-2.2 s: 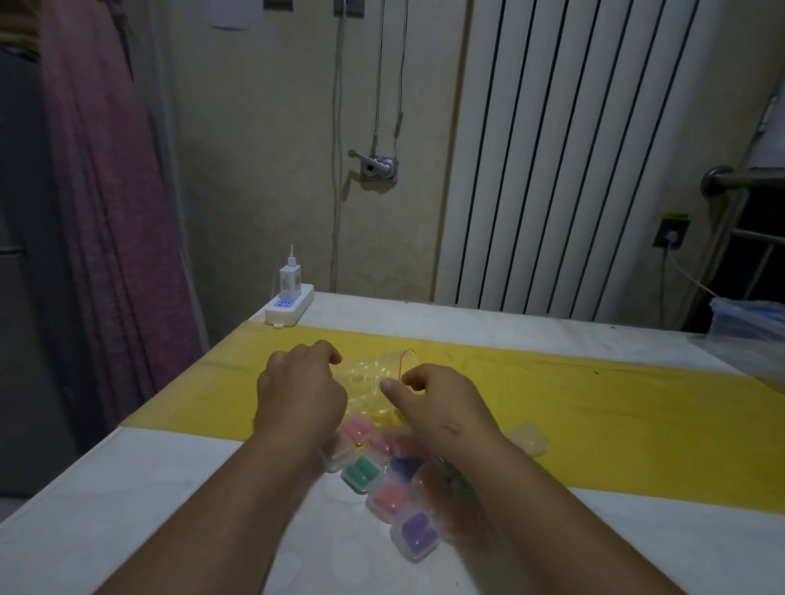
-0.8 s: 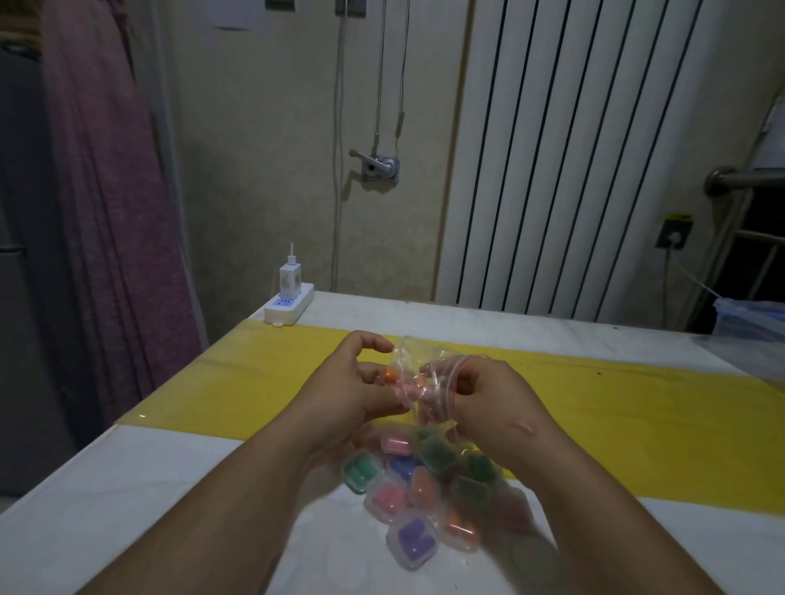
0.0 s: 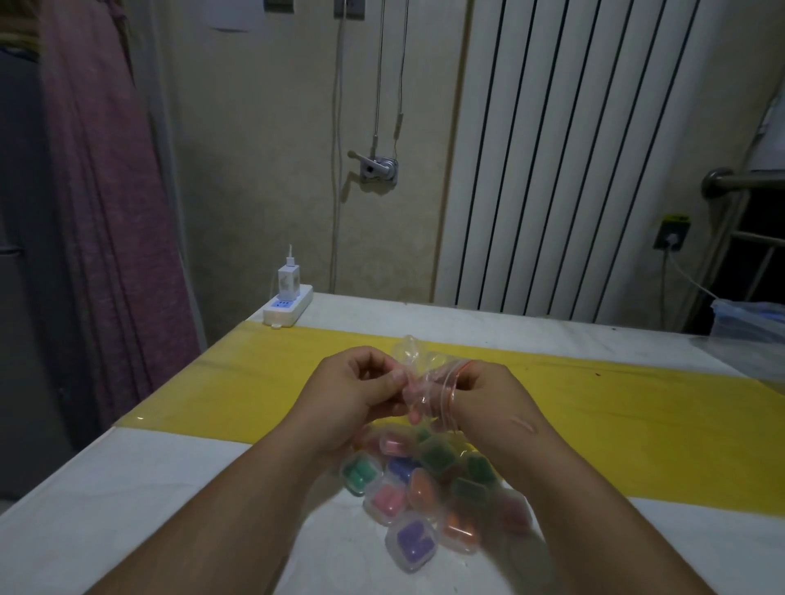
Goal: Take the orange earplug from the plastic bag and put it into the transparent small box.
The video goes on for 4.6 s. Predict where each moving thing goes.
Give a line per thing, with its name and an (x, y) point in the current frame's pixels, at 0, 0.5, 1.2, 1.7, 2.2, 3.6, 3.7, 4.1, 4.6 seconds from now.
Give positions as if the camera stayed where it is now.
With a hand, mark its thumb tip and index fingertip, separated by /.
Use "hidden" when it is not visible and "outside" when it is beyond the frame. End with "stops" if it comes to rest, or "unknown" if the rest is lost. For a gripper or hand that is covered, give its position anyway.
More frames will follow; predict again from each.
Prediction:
clear plastic zip bag: (423, 378) (425, 376) (410, 366) (372, 377) (386, 385) (322, 380) stops
pair of orange earplugs: (410, 383) (412, 380) (428, 370) (437, 379) (429, 383) (476, 378) (489, 381) (520, 380) (508, 367)
pair of pink earplugs: (412, 400) (411, 402) (389, 377) (344, 385) (368, 402) (318, 401) stops
small transparent box: hidden hidden hidden hidden hidden (511, 450) (511, 450) (508, 444) (468, 399)
left hand: (402, 376)/(404, 379) (401, 374)/(408, 378) (360, 365)/(364, 360) (317, 377)/(318, 365) (373, 355)/(385, 340) (418, 377)/(429, 362) (429, 378)/(438, 368) (518, 438)/(496, 406) (480, 393)/(474, 374)
right hand: (404, 386)/(410, 407) (398, 386)/(411, 406) (441, 375)/(442, 390) (449, 381)/(449, 392) (439, 382)/(439, 394) (484, 380)/(484, 374) (496, 382)/(497, 376) (527, 373)/(525, 372) (519, 360)/(516, 358)

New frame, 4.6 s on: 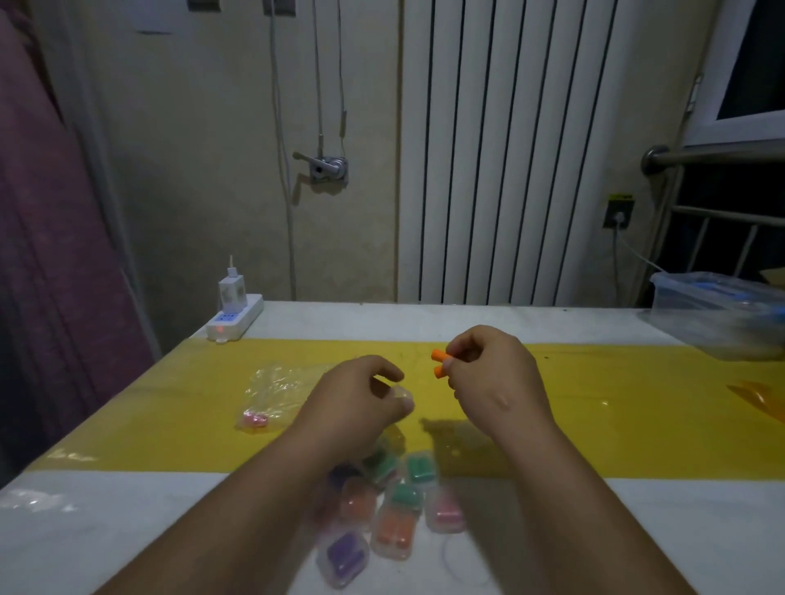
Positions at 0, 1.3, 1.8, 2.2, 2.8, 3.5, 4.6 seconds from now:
pair of orange earplugs: (440, 363) (372, 402) (365, 408) (364, 406) (361, 404) (364, 399) (370, 398)
small transparent box: (399, 400) (337, 380) (340, 383) (341, 383) (339, 387) (344, 379) (337, 387)
left hand: (414, 392)/(409, 373) (352, 392)/(354, 352) (352, 399)/(341, 370) (358, 396)/(344, 376) (361, 395)/(363, 357) (357, 389)/(346, 371) (321, 387)/(350, 357)
right hand: (451, 354)/(447, 353) (382, 381)/(366, 393) (357, 385)/(355, 398) (355, 381)/(353, 397) (355, 385)/(353, 401) (360, 376)/(356, 391) (370, 394)/(368, 394)

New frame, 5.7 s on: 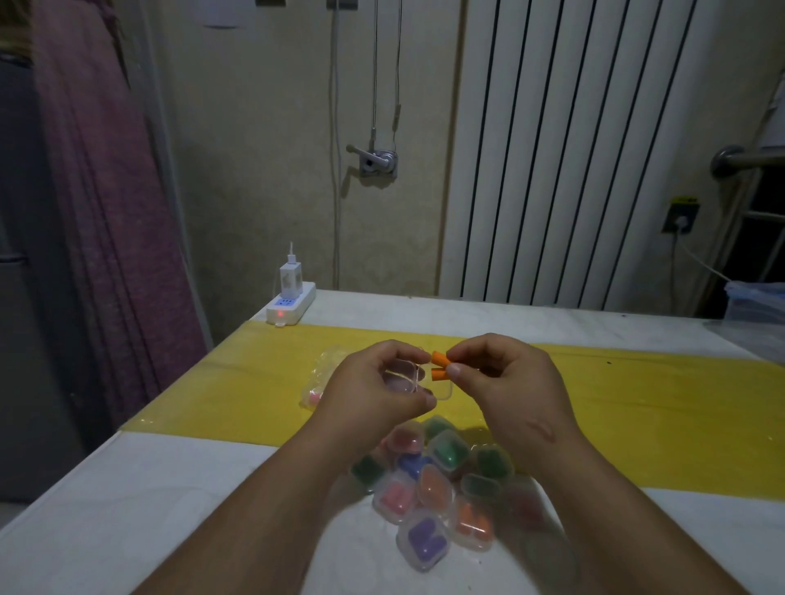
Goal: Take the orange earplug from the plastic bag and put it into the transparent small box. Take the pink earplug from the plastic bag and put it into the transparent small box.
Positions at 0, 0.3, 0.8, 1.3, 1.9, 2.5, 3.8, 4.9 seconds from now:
clear plastic zip bag: (324, 377) (324, 377) (324, 377) (324, 377) (324, 377) (324, 377) (391, 361) (435, 361)
pair of orange earplugs: (439, 366) (427, 374) (434, 381) (446, 370) (438, 374) (477, 427) hidden hidden
pair of pink earplugs: (314, 397) (314, 397) (314, 397) (314, 397) (314, 397) hidden (391, 373) (407, 373)
small transparent box: (418, 380) (414, 376) (419, 377) (430, 365) (438, 374) (477, 427) hidden hidden
left hand: (436, 398)/(432, 358) (437, 395)/(431, 354) (439, 398)/(432, 357) (404, 356)/(413, 338) (435, 382)/(432, 343) (375, 386)/(400, 347) (348, 361)/(342, 358) (399, 365)/(402, 354)
right hand: (446, 364)/(445, 358) (436, 372)/(434, 369) (442, 368)/(448, 364) (454, 359)/(455, 358) (434, 360)/(436, 369) (468, 406)/(486, 408) (456, 374)/(427, 359) (444, 398)/(434, 414)

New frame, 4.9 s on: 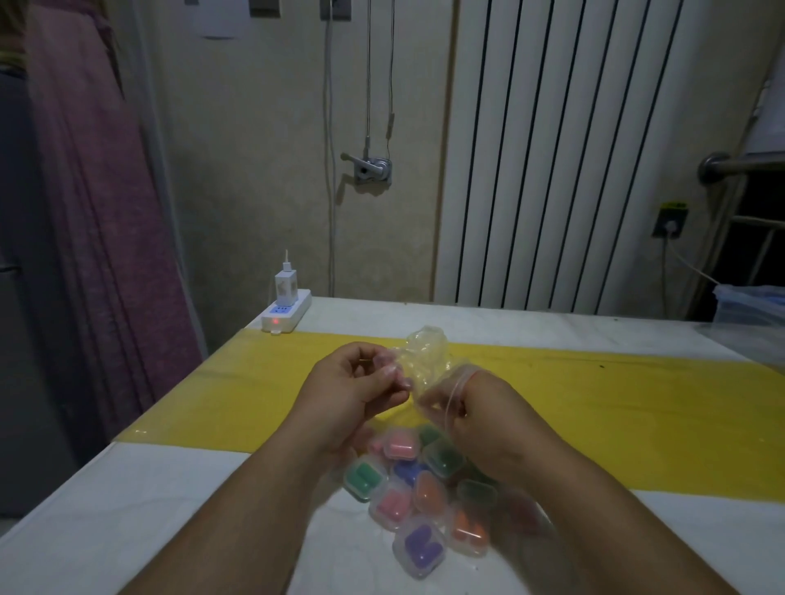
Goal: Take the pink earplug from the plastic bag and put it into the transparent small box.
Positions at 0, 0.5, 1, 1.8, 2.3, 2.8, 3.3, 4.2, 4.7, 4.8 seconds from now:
clear plastic zip bag: (429, 368) (431, 364) (431, 370) (433, 367) (432, 368) (429, 371) (429, 367) (427, 384) (432, 373) (432, 373)
pair of pink earplugs: (402, 380) (406, 374) (409, 381) (418, 377) (415, 376) (412, 379) (421, 375) (418, 376) (425, 385) (426, 384)
left hand: (395, 372)/(397, 361) (401, 372)/(398, 366) (405, 378)/(399, 373) (410, 383)/(402, 379) (416, 382)/(406, 380) (404, 390)/(411, 379) (404, 381)/(411, 381) (406, 377)/(405, 372) (410, 382)/(409, 381) (411, 382)/(410, 382)
right hand: (440, 404)/(429, 420) (441, 373)/(417, 369) (434, 390)/(417, 392) (420, 373)/(423, 386) (425, 377)/(426, 382) (425, 389)/(420, 391) (428, 373)/(424, 374) (431, 414)/(415, 412) (429, 384)/(425, 387) (429, 382)/(425, 383)

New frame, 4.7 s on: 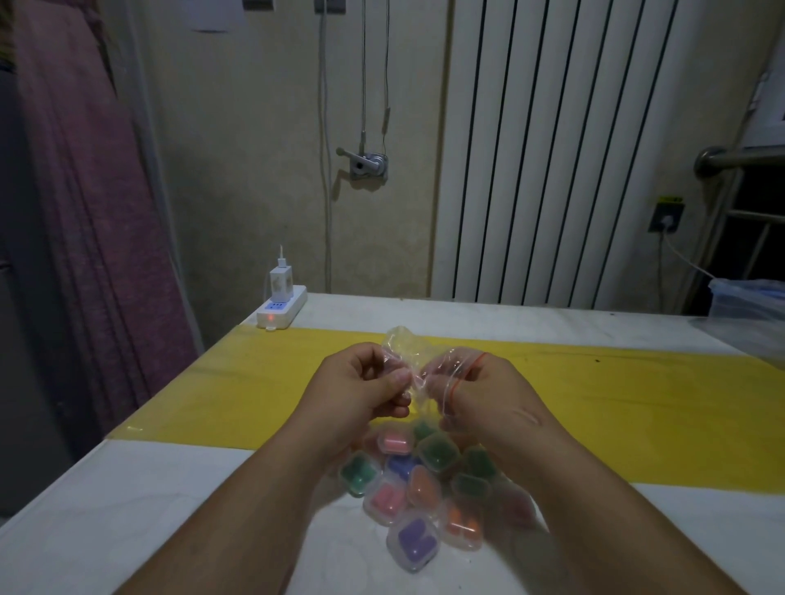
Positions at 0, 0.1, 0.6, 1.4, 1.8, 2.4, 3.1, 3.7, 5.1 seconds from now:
clear plastic zip bag: (427, 368) (427, 368) (416, 360) (337, 375) stops
pair of pink earplugs: (417, 379) (419, 378) (438, 350) (437, 363) (424, 373) (476, 364) (547, 353) (447, 381) (428, 396)
small transparent box: hidden hidden hidden hidden hidden (528, 432) (474, 397) (419, 362) (405, 384)
left hand: (404, 377)/(403, 376) (405, 377)/(404, 376) (379, 350)/(384, 362) (342, 344)/(330, 320) (416, 378)/(419, 365) (433, 382)/(445, 371) (536, 422)/(530, 420) (422, 381)/(411, 354) (374, 371)/(412, 354)
right hand: (423, 379)/(418, 381) (422, 377)/(419, 377) (447, 355)/(434, 358) (445, 366)/(430, 362) (429, 376)/(429, 368) (471, 356)/(474, 363) (566, 349)/(551, 345) (450, 372)/(447, 379) (426, 388)/(421, 396)

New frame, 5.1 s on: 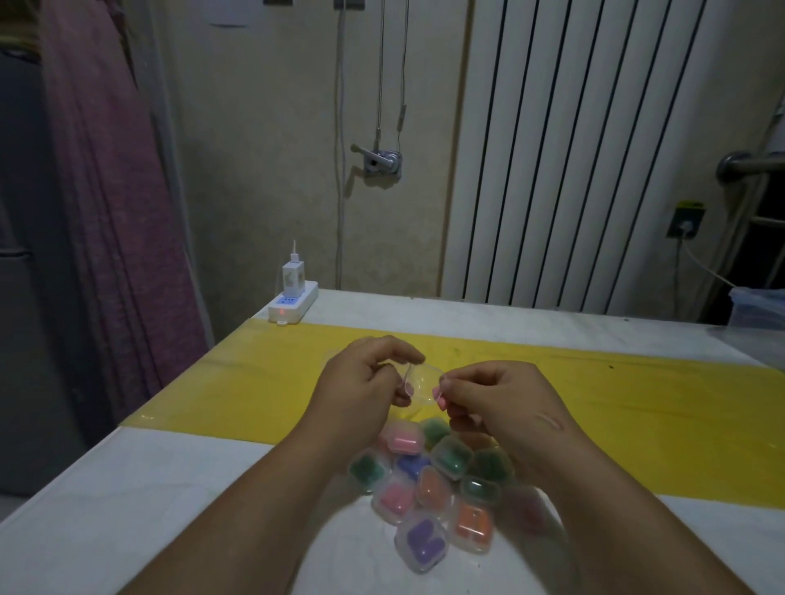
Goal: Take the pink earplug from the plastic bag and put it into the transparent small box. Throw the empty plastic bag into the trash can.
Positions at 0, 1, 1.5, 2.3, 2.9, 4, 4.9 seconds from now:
clear plastic zip bag: (349, 372) (349, 372) (349, 372) (349, 372) (349, 372) (349, 372) (393, 379)
pair of pink earplugs: (440, 396) (423, 375) (430, 381) (432, 379) (438, 371) (482, 376) (471, 405)
small transparent box: (418, 384) (405, 378) (410, 380) (415, 376) (433, 371) (481, 376) (471, 405)
left hand: (386, 369)/(425, 354) (431, 396)/(424, 356) (430, 401)/(426, 362) (429, 407)/(423, 356) (417, 375)/(433, 348) (407, 383)/(428, 377) (405, 382)/(400, 346)
right hand: (439, 388)/(433, 396) (429, 372)/(428, 372) (424, 368)/(443, 374) (427, 368)/(438, 371) (436, 358)/(449, 356) (476, 362)/(492, 361) (485, 377)/(478, 384)

